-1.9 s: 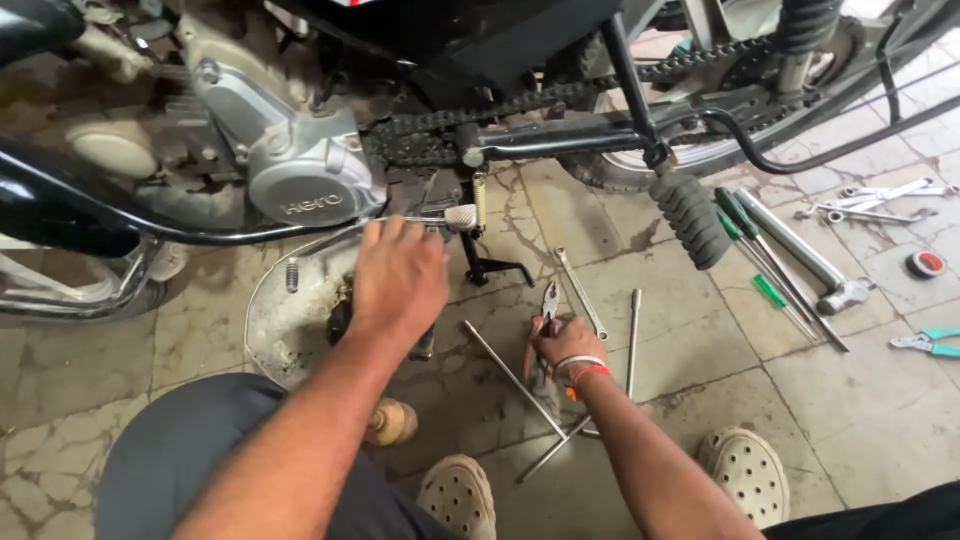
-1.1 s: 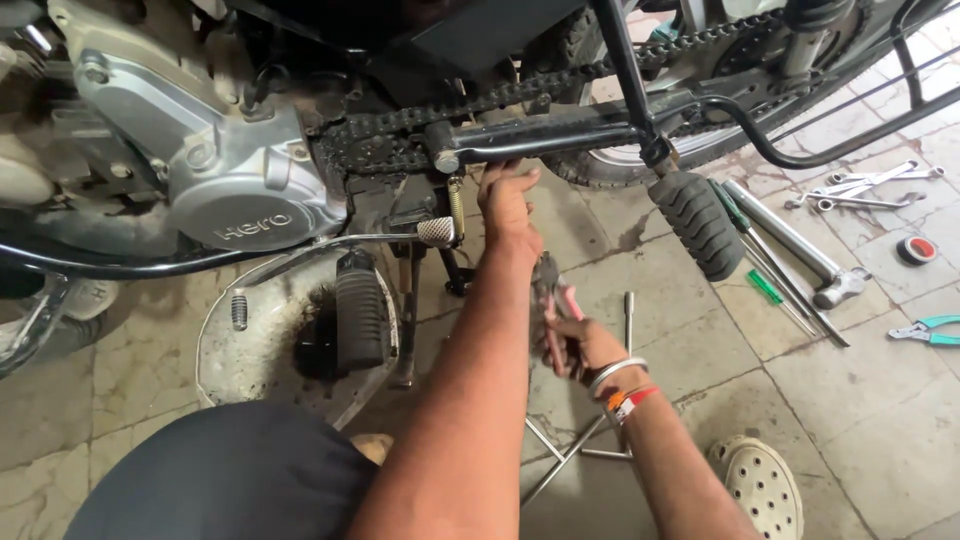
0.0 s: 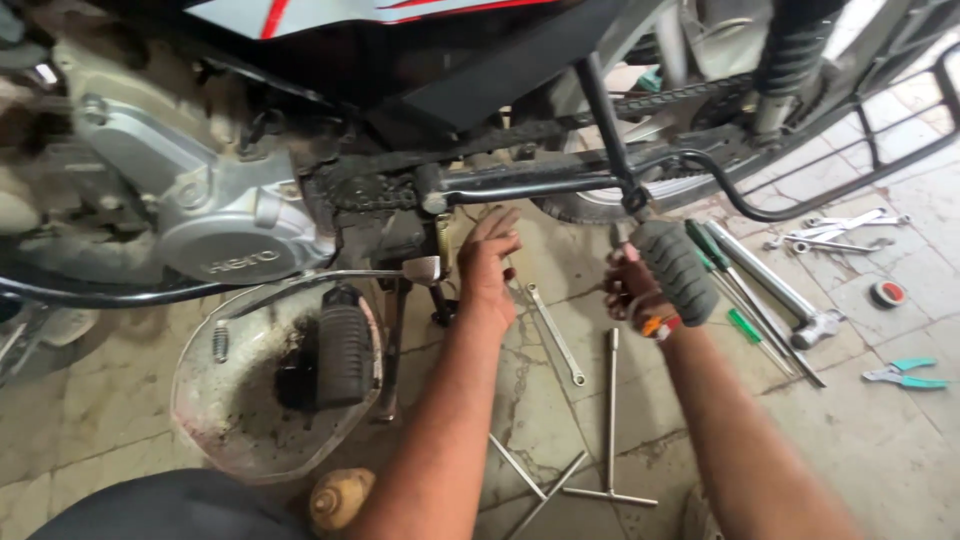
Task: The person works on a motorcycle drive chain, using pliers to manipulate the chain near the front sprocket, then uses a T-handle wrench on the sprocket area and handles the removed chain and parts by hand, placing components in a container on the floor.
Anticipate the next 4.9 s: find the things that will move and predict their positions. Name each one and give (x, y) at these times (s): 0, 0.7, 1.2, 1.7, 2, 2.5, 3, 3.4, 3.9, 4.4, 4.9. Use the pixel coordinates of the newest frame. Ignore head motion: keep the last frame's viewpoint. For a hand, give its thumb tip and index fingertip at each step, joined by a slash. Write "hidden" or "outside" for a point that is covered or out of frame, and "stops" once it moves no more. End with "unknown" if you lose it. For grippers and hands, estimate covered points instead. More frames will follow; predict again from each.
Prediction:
red-handled pliers: (624, 252) (624, 248) (578, 225) (629, 251) (590, 250) (585, 239) (580, 234) (594, 235) (571, 290) (549, 300) (558, 241)
motorcycle drive chain: (502, 137) (492, 139) (469, 141) (488, 137) (480, 140) (509, 138) (493, 145) (496, 145) (496, 145) (505, 143) (518, 135)
motorcycle rear wheel: (727, 112) (736, 110) (717, 102) (731, 106) (715, 110) (730, 112) (724, 110) (726, 109) (749, 104) stops
left hand: (512, 239)/(506, 206) (497, 233)/(491, 205) (494, 227)/(487, 200) (491, 230)/(486, 206) (496, 229)/(487, 205) (491, 228)/(484, 204) (498, 228)/(490, 204) (515, 244)/(510, 220) (442, 269)/(437, 251) (422, 187)/(427, 146) (454, 182)/(479, 125)
right hand: (617, 248)/(616, 266) (605, 261)/(612, 259) (570, 242)/(570, 229) (629, 246)/(621, 262) (584, 270)/(582, 261) (578, 258)/(574, 247) (574, 254)/(571, 245) (591, 239)/(584, 248) (570, 301)/(562, 290) (545, 310)/(545, 295) (547, 246)/(546, 243)

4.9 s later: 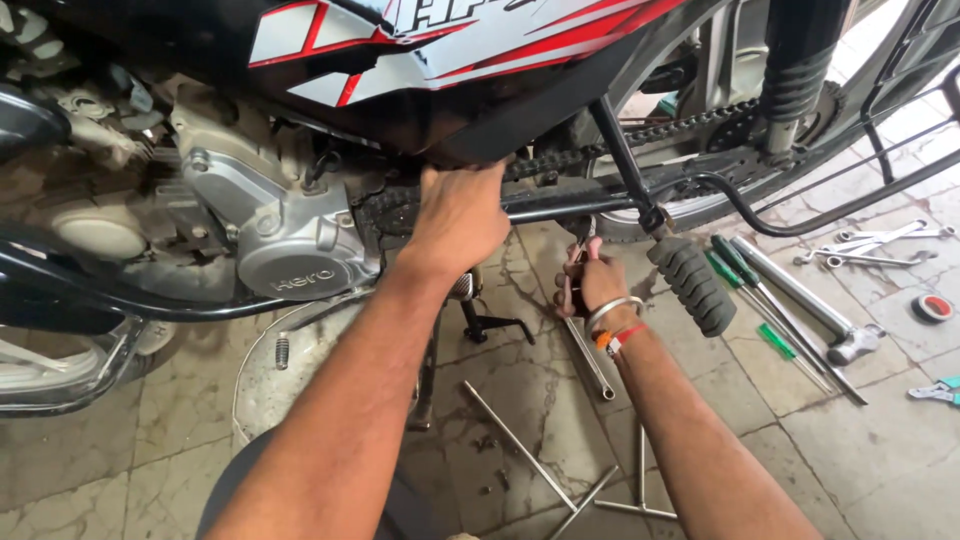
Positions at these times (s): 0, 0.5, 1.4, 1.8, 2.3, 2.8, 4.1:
red-handled pliers: (582, 255) (555, 331) (552, 251) (561, 240) (560, 239) (560, 220) (551, 222)
motorcycle drive chain: (540, 164) (543, 166) (550, 165) (548, 165) (551, 160) (559, 162) (547, 159)
left hand: (486, 204)/(506, 157) (490, 188)/(502, 129) (496, 183)/(514, 155) (494, 187)/(516, 154) (499, 188)/(517, 149) (504, 186)/(523, 152) (493, 184)/(521, 133)
right hand: (571, 260)/(571, 257) (563, 346)/(544, 329) (568, 282)/(536, 253) (587, 261)/(541, 245) (581, 233)/(543, 246) (561, 251)/(570, 271) (547, 245)/(552, 244)

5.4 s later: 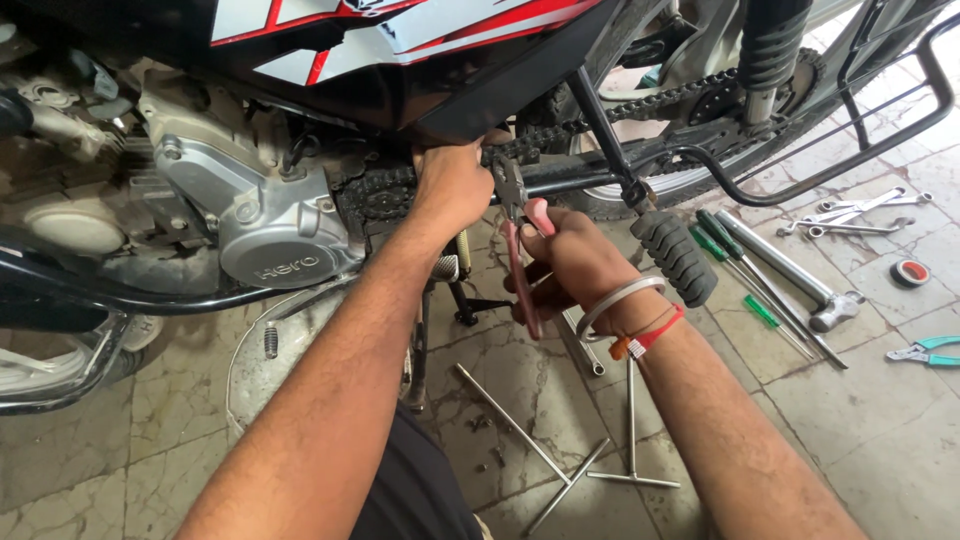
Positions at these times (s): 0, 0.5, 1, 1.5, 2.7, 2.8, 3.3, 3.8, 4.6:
red-handled pliers: (522, 222) (536, 249) (537, 276) (543, 277) (529, 289) stops
left hand: (477, 170)/(498, 126) (490, 148)/(501, 138) (500, 145)/(498, 136) (509, 162)/(491, 133) (500, 162)/(492, 152) (496, 160)/(493, 150) (493, 159)/(494, 139) (478, 163)/(480, 113) (478, 168)/(474, 122)
right hand: (527, 231)/(518, 238) (544, 259)/(528, 261) (542, 284)/(522, 273) (546, 286)/(527, 275) (529, 296)/(512, 290) stops

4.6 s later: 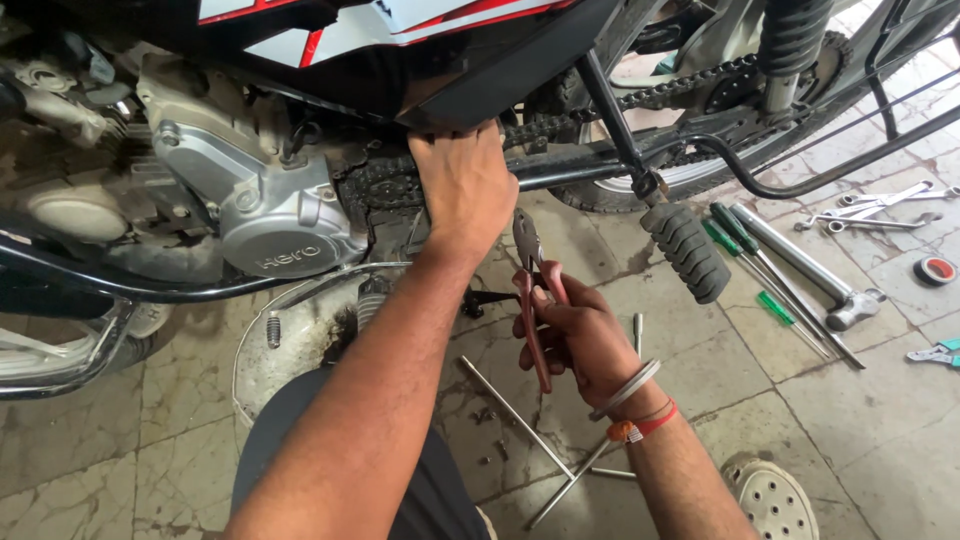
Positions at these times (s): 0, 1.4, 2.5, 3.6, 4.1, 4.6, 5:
red-handled pliers: (537, 279) (533, 277) (528, 212) (528, 215) (534, 213) (525, 213) (524, 214)
left hand: (487, 153)/(484, 104) (493, 134)/(483, 117) (482, 158)/(494, 115) (475, 157)/(492, 114) (478, 157)/(488, 110) (474, 163)/(489, 117) (476, 162)/(496, 129)
right hand: (538, 291)/(520, 285) (533, 294)/(516, 282) (531, 231)/(508, 216) (545, 237)/(519, 224) (549, 212)/(521, 218) (535, 213)/(514, 220) (531, 211)/(515, 223)

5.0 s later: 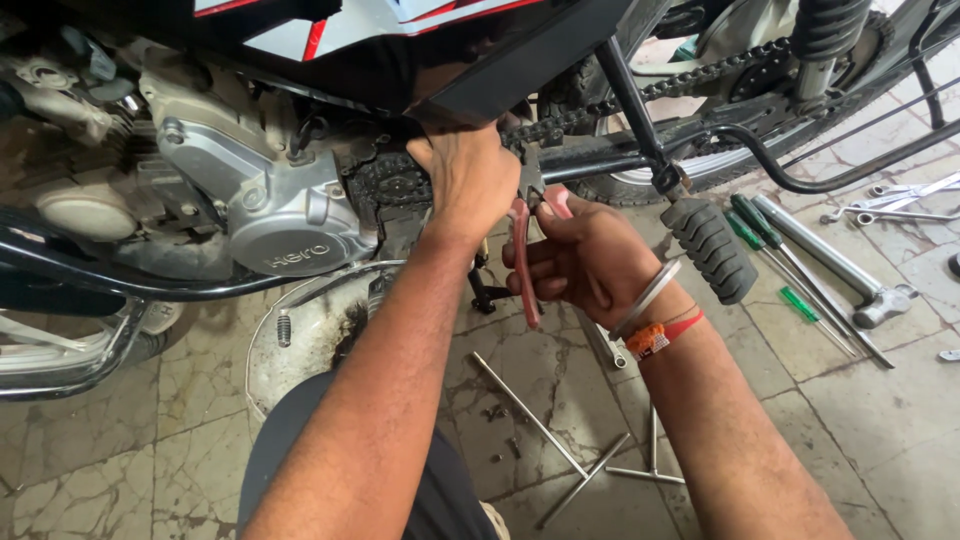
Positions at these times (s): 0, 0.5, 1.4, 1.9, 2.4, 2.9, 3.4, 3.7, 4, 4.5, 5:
red-handled pliers: (537, 210) (554, 234) (555, 271) (550, 275) (549, 278) (651, 264) (579, 251) (550, 202) (544, 190) (540, 194) (533, 205)
motorcycle drive chain: (540, 127) (541, 127) (547, 124) (546, 122) (545, 125) (512, 143) (539, 120) (534, 118) stops
left hand: (487, 155)/(508, 121) (489, 151)/(499, 113) (528, 148)/(512, 125) (523, 147)/(502, 143) (535, 162)/(517, 156) (539, 295)/(538, 275) (510, 195)/(500, 117) (500, 156)/(496, 95) (493, 149)/(499, 103) (492, 153)/(500, 126) (486, 156)/(499, 116)
right hand: (545, 207)/(528, 219) (555, 233)/(528, 234) (553, 280)/(532, 268) (546, 282)/(527, 274) (545, 284)/(526, 275) (642, 278)/(632, 268) (576, 276)/(565, 246) (544, 225)/(536, 216) (538, 214)/(536, 209) (525, 214)/(532, 226) (509, 219)/(525, 263)

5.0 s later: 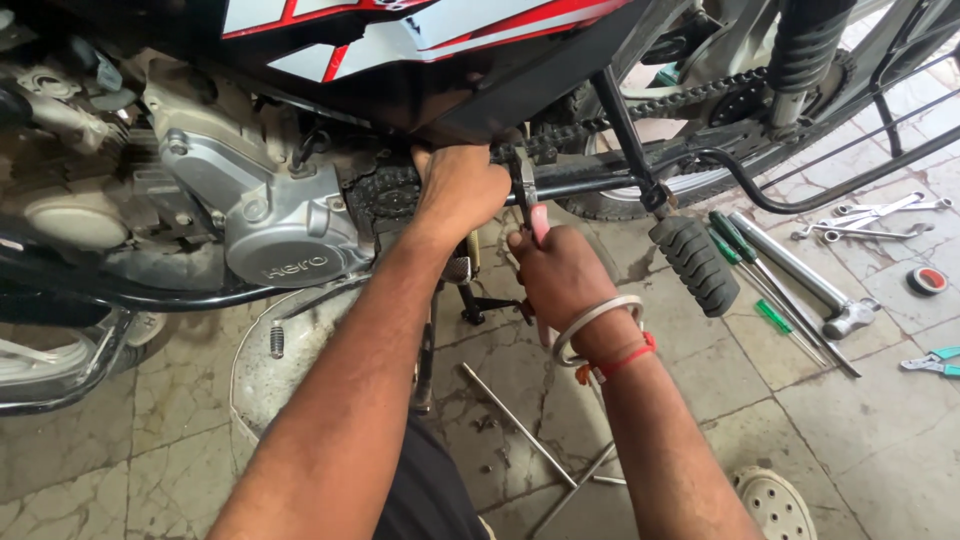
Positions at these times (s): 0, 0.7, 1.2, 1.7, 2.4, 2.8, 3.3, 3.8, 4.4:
red-handled pliers: (535, 219) (542, 225) (571, 299) (540, 276) (561, 262) (563, 365) (563, 421) stops
motorcycle drive chain: (533, 143) (532, 147) (531, 145) (533, 143) (598, 232) (675, 240) stops
left hand: (489, 171)/(502, 134) (484, 173)/(508, 138) (488, 169)/(510, 135) (483, 177)/(492, 128) (473, 183)/(486, 154) (477, 185)/(487, 147) (534, 225)/(543, 196) (497, 316)/(467, 320) (495, 302)/(470, 306)
right hand: (512, 232)/(526, 275) (521, 242)/(535, 279) (551, 313)/(549, 329) (523, 280)/(516, 285) (547, 273)/(531, 281) (553, 368)/(549, 376) (582, 387)/(601, 394) (650, 238)/(630, 244) (562, 219)/(569, 212)

